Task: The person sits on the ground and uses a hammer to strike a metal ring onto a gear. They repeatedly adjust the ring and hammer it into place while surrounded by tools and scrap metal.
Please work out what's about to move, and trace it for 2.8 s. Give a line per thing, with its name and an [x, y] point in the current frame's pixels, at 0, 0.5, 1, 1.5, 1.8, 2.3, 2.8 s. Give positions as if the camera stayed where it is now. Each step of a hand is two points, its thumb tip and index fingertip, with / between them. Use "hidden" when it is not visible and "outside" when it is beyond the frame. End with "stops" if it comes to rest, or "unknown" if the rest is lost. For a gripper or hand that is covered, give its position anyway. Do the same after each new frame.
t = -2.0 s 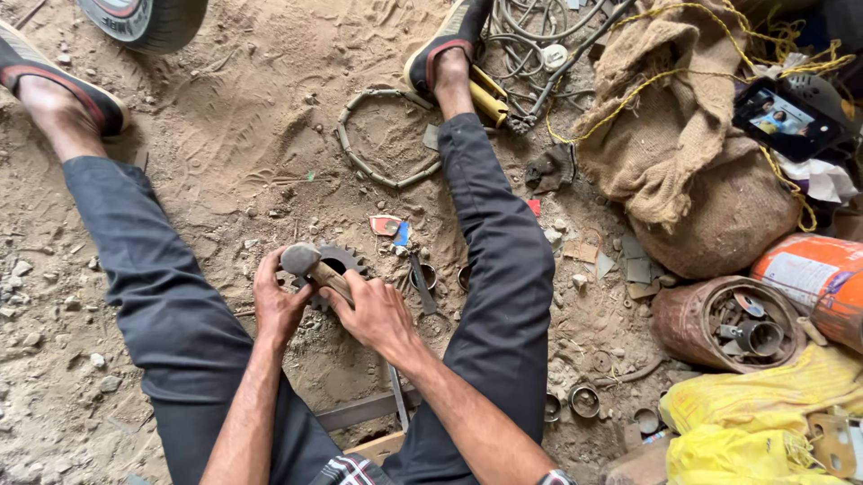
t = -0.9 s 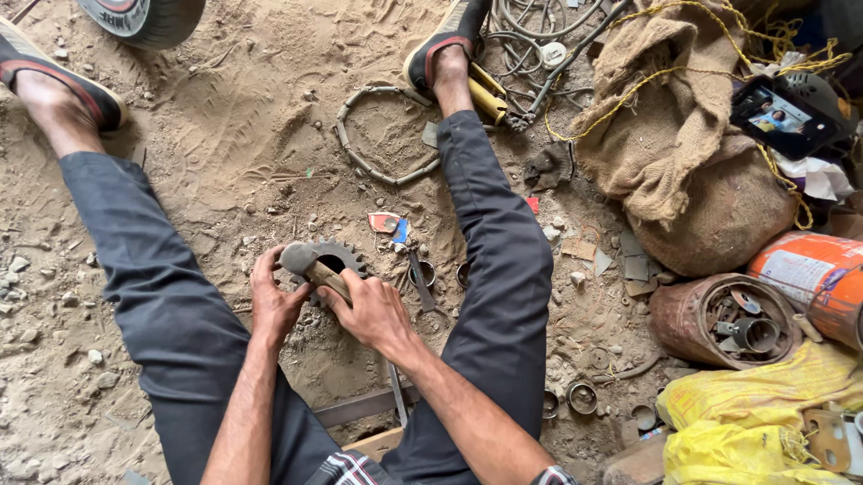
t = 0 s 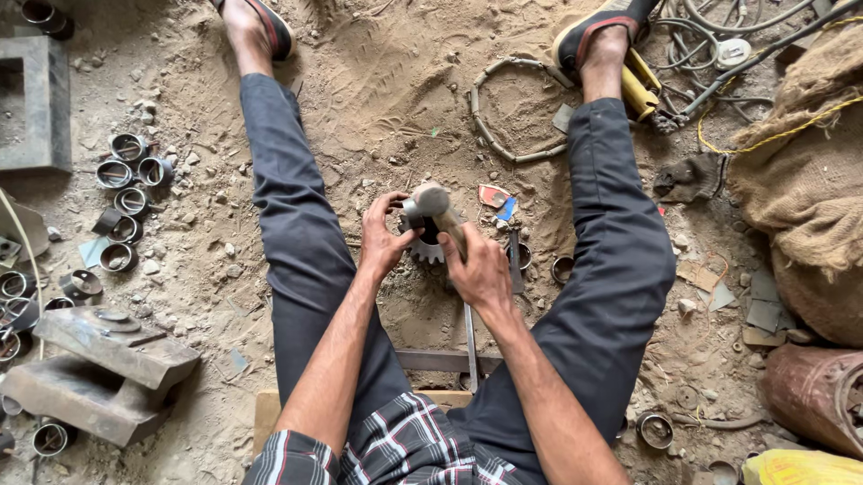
wooden-handled hammer: [442, 217] [432, 218] [436, 218] [464, 209] stops
metal ring: [410, 221] [410, 221] [408, 219] [405, 194] [407, 196] [407, 200] [401, 200]
left hand: [422, 227]/[405, 195] [421, 230]/[405, 193] [421, 224]/[406, 193] [424, 208]/[393, 177] [424, 212]/[394, 176] [423, 213]/[395, 181] [417, 209]/[396, 184]
right hand: [443, 237]/[458, 251] [431, 237]/[452, 246] [439, 236]/[451, 246] [469, 228]/[485, 241] [468, 232]/[480, 246] [467, 233]/[478, 250] [466, 230]/[479, 241]

